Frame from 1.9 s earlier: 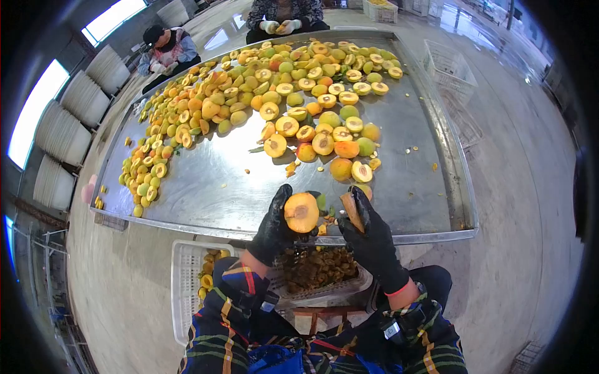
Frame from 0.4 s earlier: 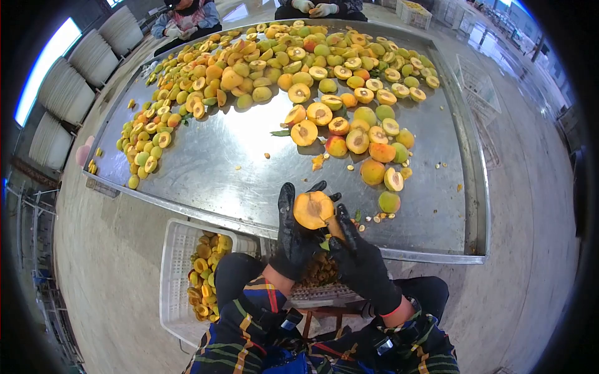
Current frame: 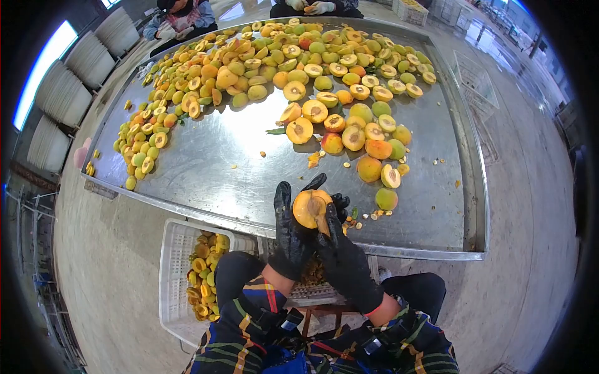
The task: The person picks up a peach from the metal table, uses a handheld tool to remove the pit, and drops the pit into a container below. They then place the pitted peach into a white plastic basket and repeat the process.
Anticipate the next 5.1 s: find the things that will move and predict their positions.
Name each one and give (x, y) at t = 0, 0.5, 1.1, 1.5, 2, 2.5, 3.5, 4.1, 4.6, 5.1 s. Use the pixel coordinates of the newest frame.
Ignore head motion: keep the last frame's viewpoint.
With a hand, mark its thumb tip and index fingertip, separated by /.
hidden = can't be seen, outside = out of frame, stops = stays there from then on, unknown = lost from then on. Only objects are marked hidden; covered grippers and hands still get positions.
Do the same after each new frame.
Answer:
wooden-handled pitting tool: (322, 222) (314, 223) (313, 228) (315, 228) (313, 229) (318, 230) (323, 237) (335, 242) (335, 247) (333, 248)
orange peach half: (312, 209) (306, 210) (309, 211) (310, 211) (310, 210) (314, 212) (322, 214) (326, 217) stops
left hand: (283, 187)/(324, 179) (287, 187)/(320, 181) (288, 187)/(322, 187) (290, 187)/(323, 190) (293, 186)/(327, 194) (299, 187)/(327, 198) (307, 192)/(325, 200) (321, 201)/(331, 200) (321, 204)/(334, 205) (315, 196)/(341, 205)
right hand: (320, 249)/(328, 218) (314, 250)/(321, 220) (312, 255)/(323, 223) (314, 250)/(323, 223) (313, 253)/(322, 223) (321, 252)/(323, 229) (324, 252)/(321, 235) (348, 244)/(338, 247) (345, 248)/(338, 251) (340, 276)/(335, 252)

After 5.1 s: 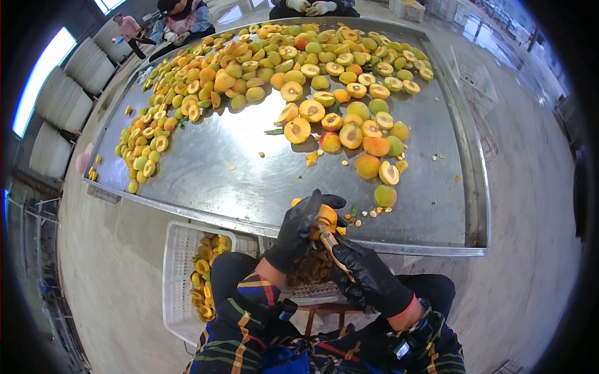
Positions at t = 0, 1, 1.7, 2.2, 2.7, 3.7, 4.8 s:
wooden-handled pitting tool: (330, 245) (331, 247) (323, 255) (341, 252) (337, 255) (343, 251) (323, 280)
orange peach half: (325, 218) (331, 220) (319, 229) (335, 226) (328, 223) (317, 265) (234, 285)
left hand: (311, 193)/(338, 202) (324, 219)/(330, 203) (309, 220)/(323, 213) (325, 220)/(333, 208) (320, 219)/(323, 197) (325, 272)/(315, 240) (207, 284)/(221, 257)
right hand: (338, 273)/(332, 249) (346, 247)/(360, 271) (348, 257)/(354, 277) (361, 254)/(363, 281) (359, 263)/(356, 277) (329, 265)/(324, 253) (323, 292)/(328, 273)

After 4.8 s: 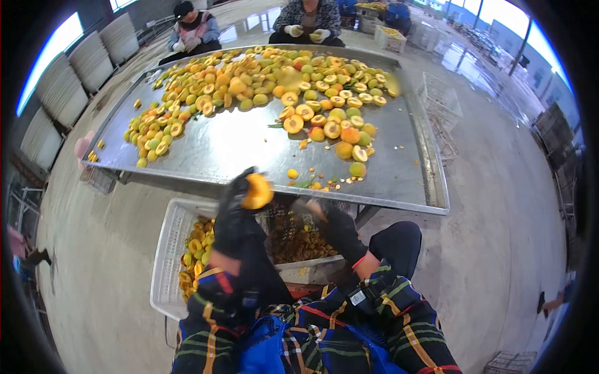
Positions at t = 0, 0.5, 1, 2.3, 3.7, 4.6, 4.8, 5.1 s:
wooden-handled pitting tool: (315, 209) (365, 169) (393, 148) (361, 163) (321, 168) (306, 172) stops
red-blushed orange peach half: (350, 136) (350, 136) (355, 136) (345, 154) (307, 160) (303, 163) stops
left hand: (239, 185)/(249, 172) (177, 217)/(174, 210) (358, 144)/(354, 127) (349, 172)/(346, 130) (288, 146)/(311, 146) (288, 150)/(306, 150) stops
right hand: (315, 220)/(319, 204) (355, 174)/(358, 165) (383, 151)/(386, 146) (355, 153)/(350, 152) (323, 181)/(325, 160) (308, 194)/(311, 168) stops

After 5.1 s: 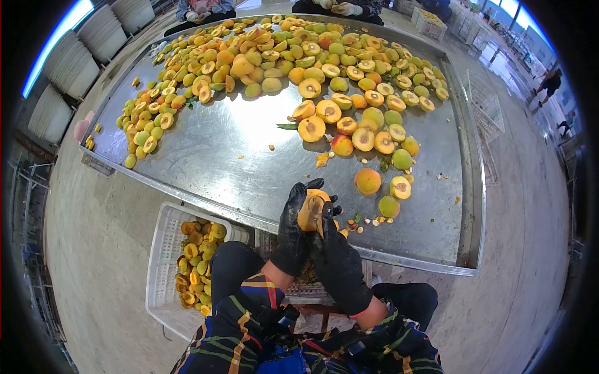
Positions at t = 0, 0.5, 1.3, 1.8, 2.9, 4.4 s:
wooden-handled pitting tool: (319, 224) (328, 232) (324, 229) (317, 225) (320, 231) (328, 238)
red-blushed orange peach half: (314, 209) (315, 209) (316, 211) (314, 209) (317, 209) (330, 220)
left hand: (295, 188)/(319, 184) (306, 189)/(322, 180) (298, 186)/(327, 185) (296, 189)/(320, 186) (297, 192)/(316, 188) (311, 196)/(331, 201)
right hand: (316, 251)/(326, 219) (321, 255)/(336, 219) (322, 256)/(332, 221) (313, 253)/(326, 222) (317, 253)/(326, 224) (330, 258)/(323, 246)

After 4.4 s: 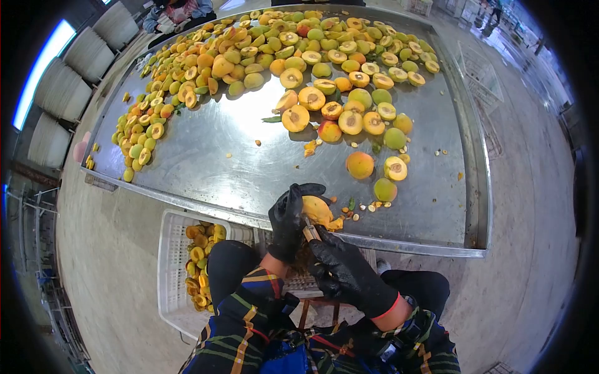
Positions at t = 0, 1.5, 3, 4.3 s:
wooden-handled pitting tool: (311, 231) (328, 290) (343, 216) (308, 213)
red-blushed orange peach half: (316, 210) (232, 256) hidden hidden
yellow-orange peach half: (359, 165) (359, 165) (303, 194) (308, 190)
left hand: (292, 188)/(317, 190) (213, 255)/(220, 228) (272, 169)/(318, 160) (288, 170)/(314, 168)
right hand: (314, 252)/(307, 239) (338, 306)/(327, 281) (340, 238)/(350, 197) (305, 240)/(315, 211)

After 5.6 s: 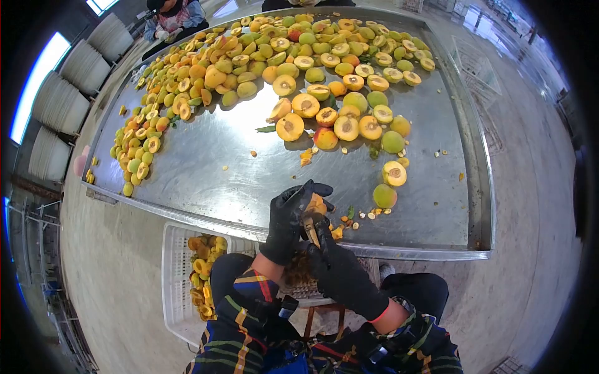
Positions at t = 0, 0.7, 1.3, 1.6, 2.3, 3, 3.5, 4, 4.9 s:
wooden-handled pitting tool: (311, 230) (317, 237) (317, 242) (320, 254) (333, 281) (467, 207) (422, 207) (348, 204) (313, 231)
yellow-orange peach half: (314, 207) (319, 210) (323, 219) (315, 227) (195, 257) hidden hidden hidden hidden
small yellow peach half: (394, 173) (394, 173) (394, 173) (394, 173) (394, 173) (396, 171) (389, 188) (320, 227) (299, 212)
left hand: (307, 189)/(325, 193) (304, 193)/(328, 192) (304, 189)/(340, 207) (291, 197)/(339, 211) (196, 264)/(198, 232) (403, 178)/(393, 151) (402, 189)/(396, 171) (307, 207)/(331, 202) (279, 193)/(307, 183)
right hand: (310, 254)/(317, 222) (322, 259)/(316, 244) (329, 271)/(319, 252) (337, 265)/(320, 260) (340, 298)/(333, 268) (459, 220)/(473, 194) (407, 217)/(429, 193) (337, 221)/(356, 183) (311, 254)/(320, 224)

